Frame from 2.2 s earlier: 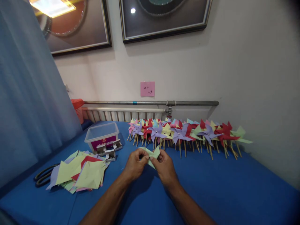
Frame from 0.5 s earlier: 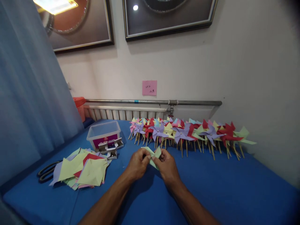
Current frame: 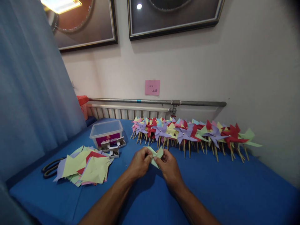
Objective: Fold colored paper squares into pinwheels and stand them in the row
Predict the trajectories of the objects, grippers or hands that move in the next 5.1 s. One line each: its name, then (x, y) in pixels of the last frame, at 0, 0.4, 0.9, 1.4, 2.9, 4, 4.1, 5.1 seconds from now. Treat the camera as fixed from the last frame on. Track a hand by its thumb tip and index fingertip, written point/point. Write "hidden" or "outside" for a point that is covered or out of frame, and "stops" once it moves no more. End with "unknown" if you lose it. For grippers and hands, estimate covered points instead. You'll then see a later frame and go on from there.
light green paper pinwheel: (155, 156) (156, 155) (154, 157) (153, 158) (153, 159) (163, 153) (164, 153) (162, 156)
left hand: (151, 156)/(150, 158) (151, 153)/(150, 155) (155, 158)/(153, 156) (154, 157)/(153, 155) (112, 123)/(110, 124) (141, 140)/(140, 140) (141, 140)/(140, 141) (145, 143)/(144, 143)
right hand: (153, 156)/(155, 152) (154, 154)/(157, 151) (152, 157)/(155, 153) (151, 156)/(151, 152) (152, 156)/(152, 155) (160, 152)/(162, 152) stops

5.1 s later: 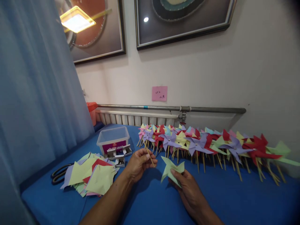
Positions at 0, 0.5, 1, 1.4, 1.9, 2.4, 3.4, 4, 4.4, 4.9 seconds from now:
thin wooden stick: (150, 156) (161, 170) (163, 171) stops
left hand: (153, 154)/(151, 154) (160, 172)/(160, 172) (163, 171)/(163, 175) (161, 172)/(162, 175) (161, 172)/(162, 176) (162, 172)/(162, 176) (162, 172)/(162, 175) (161, 172)/(162, 176) stops

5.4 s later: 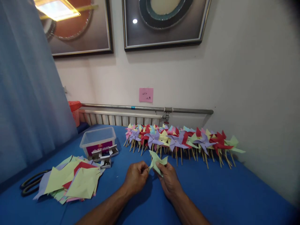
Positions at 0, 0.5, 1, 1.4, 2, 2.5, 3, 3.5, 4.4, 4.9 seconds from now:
light green paper pinwheel: (157, 162) (157, 162) (159, 160) (158, 158) (147, 147) (151, 150) (155, 150) (221, 151) (220, 145) (220, 145)
thin wooden stick: (149, 167) (149, 167) (148, 168) (147, 168) (147, 162) (148, 165) (153, 164) (218, 165) (219, 160) hidden
left hand: (146, 169)/(147, 174) (147, 170)/(147, 174) (145, 169)/(148, 171) (143, 169)/(145, 172) (146, 163)/(144, 166) (148, 167)/(146, 171) (150, 167)/(146, 173) (147, 170)/(146, 176) (147, 173)/(147, 178) (147, 168)/(146, 173)
right hand: (155, 161)/(156, 159) (155, 161)/(157, 159) (158, 159)/(159, 157) (158, 158)/(160, 156) (146, 169)/(147, 172) (148, 171)/(147, 176) (152, 172)/(150, 174) (219, 173)/(216, 176) (217, 163)/(218, 167) (199, 166)/(199, 170)

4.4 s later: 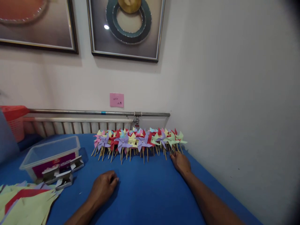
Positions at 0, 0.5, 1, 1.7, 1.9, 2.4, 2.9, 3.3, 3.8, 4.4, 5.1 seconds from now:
pale yellow paper square: (29, 211) (29, 211) (29, 211) (35, 207) (34, 207) (97, 181) (116, 172) (115, 173) (117, 174) (117, 173) (113, 175)
left hand: (115, 177)/(115, 183) (115, 172)/(115, 177) outside (31, 222)/(35, 217) (24, 220)/(33, 216) (89, 193)/(95, 188) (110, 165)/(108, 166) (110, 166)/(106, 169) (109, 169)/(109, 171) (110, 171)/(112, 173) (113, 172)/(109, 175)
right hand: (171, 153)/(172, 156) (158, 158)/(159, 162) (91, 202)/(97, 212) (93, 204)/(98, 212) (93, 203)/(100, 211) (103, 181)/(96, 183) (117, 167)/(115, 167) (115, 169)/(114, 167) (114, 170)/(114, 168) (116, 166)/(114, 168) (111, 173)/(112, 170)

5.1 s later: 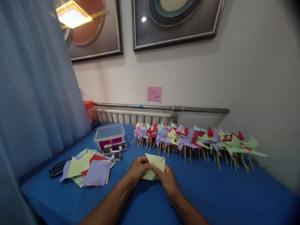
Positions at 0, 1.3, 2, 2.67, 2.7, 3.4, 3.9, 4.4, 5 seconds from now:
pale yellow paper square: (155, 167) (154, 170) (153, 171) (154, 170) (154, 170) (155, 170) (154, 169) (149, 163) (148, 163)
left hand: (155, 164)/(150, 165) (153, 166)/(148, 167) (153, 166)/(149, 166) (155, 166)/(150, 166) (155, 166)/(150, 166) (155, 164)/(149, 167) (155, 166)/(149, 167) (149, 160)/(147, 160) (149, 161)/(146, 162)
right hand: (152, 164)/(152, 162) (157, 159)/(155, 162) (152, 163)/(154, 163) (154, 164)/(156, 162) (154, 164)/(156, 162) (154, 163)/(157, 162) (154, 163)/(157, 161) (157, 160)/(156, 155) (154, 164)/(152, 166)

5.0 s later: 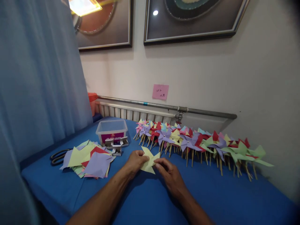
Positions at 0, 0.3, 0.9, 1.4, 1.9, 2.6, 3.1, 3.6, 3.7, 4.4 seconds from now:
pale yellow paper square: (150, 161) (152, 163) (154, 165) (154, 165) (154, 167) (154, 168) (147, 157) (148, 157) (148, 157) (151, 159)
left hand: (151, 158)/(148, 160) (155, 161)/(150, 162) (157, 163)/(153, 163) (155, 161)/(151, 163) (158, 163)/(152, 164) (157, 166)/(153, 165) (150, 157)/(147, 156) (150, 157)/(145, 157) (151, 157)/(145, 157) (152, 160)/(149, 159)
right hand: (156, 162)/(154, 164) (156, 161)/(156, 164) (156, 161)/(158, 155) (157, 162)/(158, 155) (155, 162)/(157, 156) (155, 164)/(156, 157) (151, 171)/(149, 159) (151, 167)/(148, 166) (152, 165)/(150, 166) (154, 164)/(154, 169)

